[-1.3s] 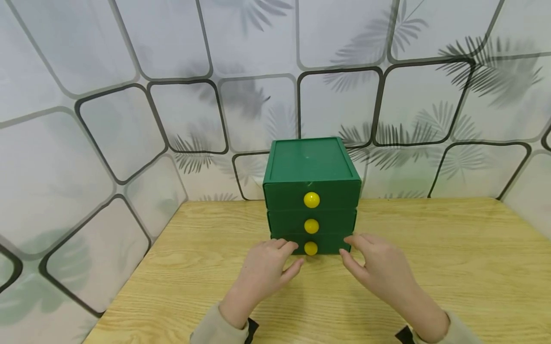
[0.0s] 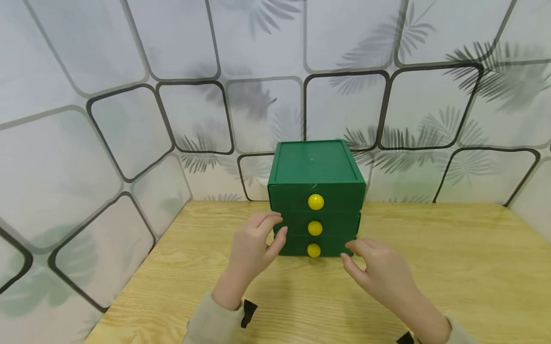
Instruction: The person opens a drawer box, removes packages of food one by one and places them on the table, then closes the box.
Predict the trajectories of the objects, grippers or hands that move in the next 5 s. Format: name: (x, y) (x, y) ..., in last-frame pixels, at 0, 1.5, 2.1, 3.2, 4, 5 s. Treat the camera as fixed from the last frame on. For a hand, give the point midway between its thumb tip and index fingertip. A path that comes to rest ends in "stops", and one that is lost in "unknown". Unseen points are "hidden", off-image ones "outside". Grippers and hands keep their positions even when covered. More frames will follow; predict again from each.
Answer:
left hand: (285, 223) (271, 181) stops
right hand: (343, 253) (338, 258) (338, 258) (335, 246) (322, 224) (315, 204)

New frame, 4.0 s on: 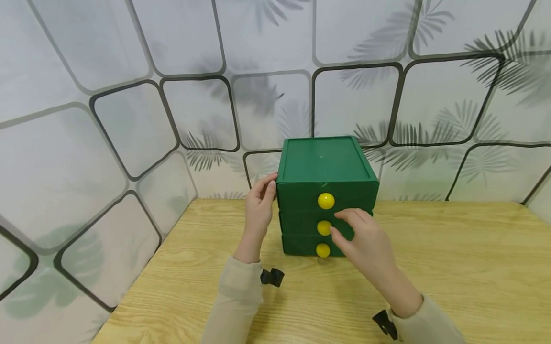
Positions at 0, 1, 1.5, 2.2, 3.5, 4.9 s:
green drawer with yellow knob: (327, 196) (327, 196) (326, 195) (326, 195) (327, 199) (330, 210)
right hand: (332, 224) (325, 204) (319, 205) (320, 202) (321, 207) (325, 228)

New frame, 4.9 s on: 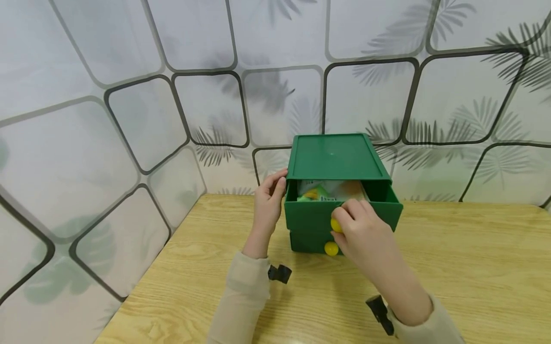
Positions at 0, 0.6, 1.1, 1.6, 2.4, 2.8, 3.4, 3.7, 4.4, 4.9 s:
green drawer with yellow knob: (341, 208) (342, 215) (342, 219) (345, 224) (346, 235) (347, 237) stops
right hand: (336, 226) (336, 239) (328, 248) (334, 251) (339, 268) (339, 273) (339, 277) (336, 276) (336, 278) (344, 261)

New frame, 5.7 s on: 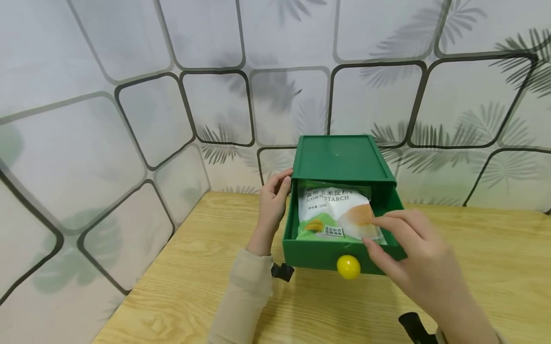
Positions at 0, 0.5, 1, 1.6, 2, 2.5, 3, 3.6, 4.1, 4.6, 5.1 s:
white and green corn starch bag: (337, 211) (337, 211) (337, 211) (336, 212) (332, 216) (329, 215) (335, 212) (340, 209) (347, 208) (360, 200) (388, 195)
right hand: (368, 232) (369, 216) (361, 221) (363, 232) (361, 234) (357, 225) (360, 206) (363, 198) (369, 194) (387, 189) (417, 182)

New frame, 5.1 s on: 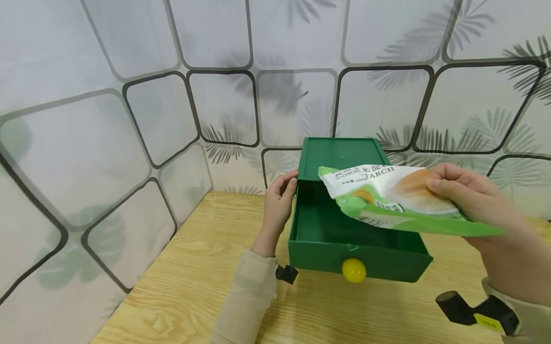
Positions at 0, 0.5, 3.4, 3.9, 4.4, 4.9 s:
white and green corn starch bag: (399, 198) (424, 193) hidden (444, 262) (441, 265) (434, 262)
right hand: (426, 186) (454, 184) unknown

